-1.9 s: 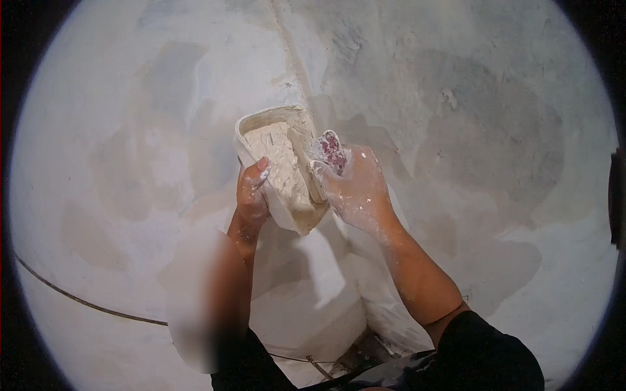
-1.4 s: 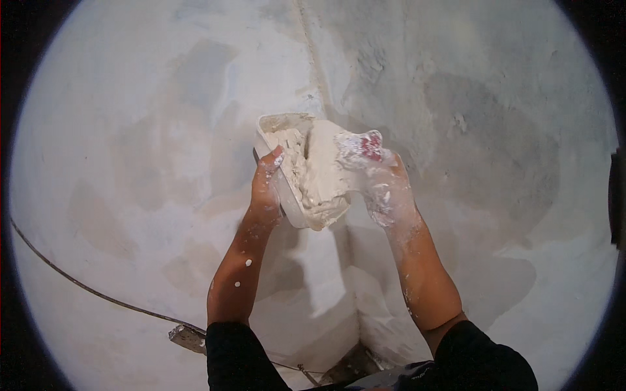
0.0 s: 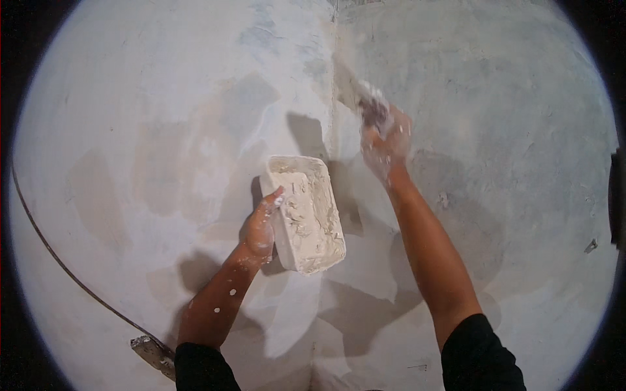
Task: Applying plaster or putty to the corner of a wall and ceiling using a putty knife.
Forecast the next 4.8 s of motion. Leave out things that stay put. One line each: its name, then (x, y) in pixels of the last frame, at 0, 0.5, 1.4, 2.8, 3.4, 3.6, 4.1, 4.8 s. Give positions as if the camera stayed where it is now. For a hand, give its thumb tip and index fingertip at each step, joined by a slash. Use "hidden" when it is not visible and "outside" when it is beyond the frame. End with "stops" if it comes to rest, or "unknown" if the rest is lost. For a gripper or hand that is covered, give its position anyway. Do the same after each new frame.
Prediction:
red-handled putty knife: (360, 96) (344, 80) (353, 88) (351, 68) (361, 39) (350, 36) (347, 53) (356, 74)
left hand: (270, 193)/(290, 185) (280, 195)/(296, 185) stops
right hand: (367, 119)/(374, 108) (342, 73)/(352, 77) (352, 82)/(361, 85) (365, 80)/(364, 78) (364, 52)/(360, 49) (354, 37)/(351, 33) (343, 46)/(350, 46) (351, 59)/(367, 60)

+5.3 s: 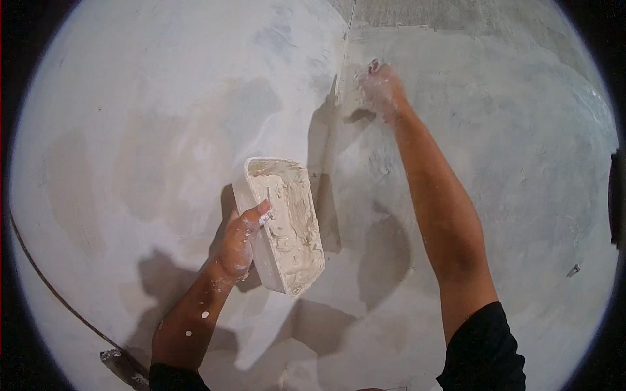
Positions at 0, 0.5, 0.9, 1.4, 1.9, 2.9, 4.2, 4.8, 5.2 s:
white plastic tub of putty: (281, 224) (283, 225) (280, 225) (283, 227) (277, 225) (283, 225) (252, 290) (211, 361) outside
red-handled putty knife: (361, 92) (337, 91) (353, 60) (340, 59) (351, 80) (337, 64) (291, 104) (267, 204) (307, 201)
left hand: (259, 204)/(276, 191) (262, 203)/(279, 191) (263, 204)/(278, 189) (275, 206)/(282, 186) (272, 203)/(274, 179) (280, 207)/(279, 177) (221, 273)/(248, 268) (179, 358)/(193, 343) outside/(180, 376)
right hand: (361, 77)/(369, 80) (348, 78)/(351, 78) (367, 46)/(358, 43) (354, 61)/(346, 65) (357, 81)/(357, 79) (339, 75)/(336, 67) (295, 111)/(294, 106) (267, 223)/(272, 210) (303, 212)/(306, 201)

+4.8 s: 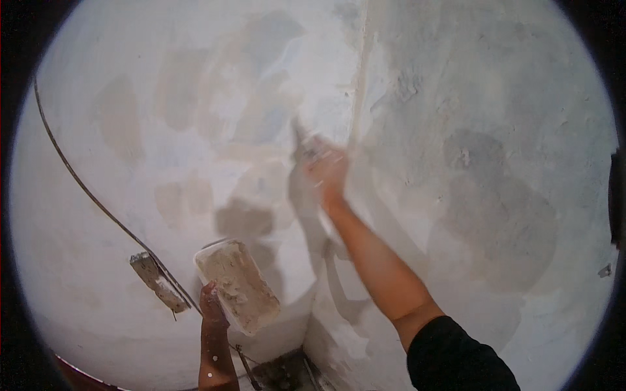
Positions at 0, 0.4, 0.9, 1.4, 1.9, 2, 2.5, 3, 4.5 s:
white plastic tub of putty: (238, 286) (224, 314) (225, 342) (259, 352) (265, 350) (266, 342) (274, 336) (257, 358) (253, 353)
red-handled putty knife: (307, 145) (343, 145) (283, 253) (318, 316) (318, 327) (320, 326) (313, 334) (299, 360) (296, 360)
left hand: (209, 281)/(224, 270) (192, 316)/(207, 299) (196, 344)/(204, 327) (235, 348)/(247, 339) (245, 345)/(258, 338) (245, 340)/(258, 332) (256, 333)/(271, 326) (243, 356)/(254, 347) (242, 357)/(243, 346)
right hand: (306, 161)/(311, 151) (338, 154)/(341, 145) (289, 263)/(288, 252) (330, 314)/(325, 307) (334, 329)/(332, 317) (334, 330)/(334, 318) (322, 343)/(319, 338) (308, 366)/(308, 362) (302, 365)/(301, 360)

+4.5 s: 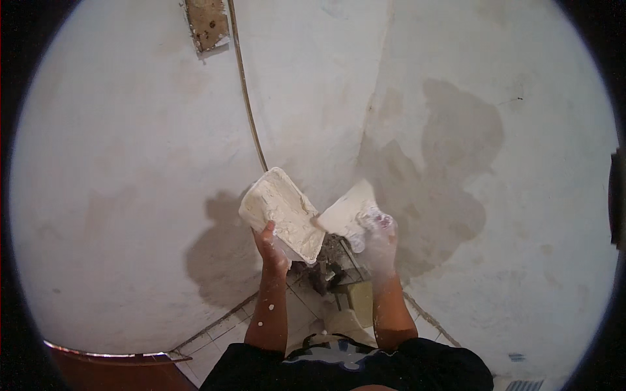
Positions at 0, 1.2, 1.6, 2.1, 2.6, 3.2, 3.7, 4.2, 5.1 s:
white plastic tub of putty: (282, 215) (176, 222) (181, 218) (182, 216) (183, 231) (172, 242) (172, 239) (170, 239) (174, 249)
red-handled putty knife: (356, 215) (325, 73) (250, 121) (270, 49) (307, 26) (314, 40) (292, 95) (257, 147) (230, 112)
left hand: (263, 222)/(263, 208) (148, 245)/(154, 215) (154, 237)/(161, 212) (151, 237)/(158, 207) (155, 249)/(158, 219) (150, 265)/(149, 233) (148, 263)/(150, 235) (147, 257)/(152, 232) (153, 268)/(156, 245)
right hand: (368, 222)/(364, 214) (314, 85)/(313, 87) (268, 127)/(266, 122) (272, 70)/(272, 64) (302, 28)/(305, 26) (309, 45)/(309, 43) (293, 100)/(292, 95) (276, 148)/(273, 140) (241, 136)/(237, 124)

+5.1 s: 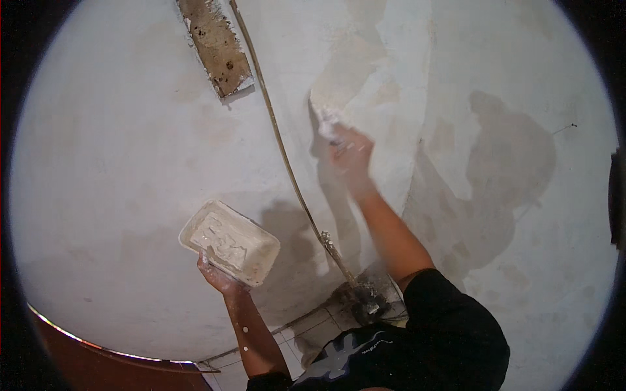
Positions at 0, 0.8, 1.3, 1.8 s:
white plastic tub of putty: (229, 242) (228, 240) (289, 229) (301, 231)
red-handled putty knife: (327, 116) (289, 175) (368, 209) (372, 212)
left hand: (199, 254)/(212, 233) (201, 246)/(212, 226) (262, 234)/(275, 219) (285, 236)/(283, 221)
right hand: (334, 146)/(333, 131) (300, 182)/(301, 176) (376, 221)/(376, 206) (382, 228)/(379, 215)

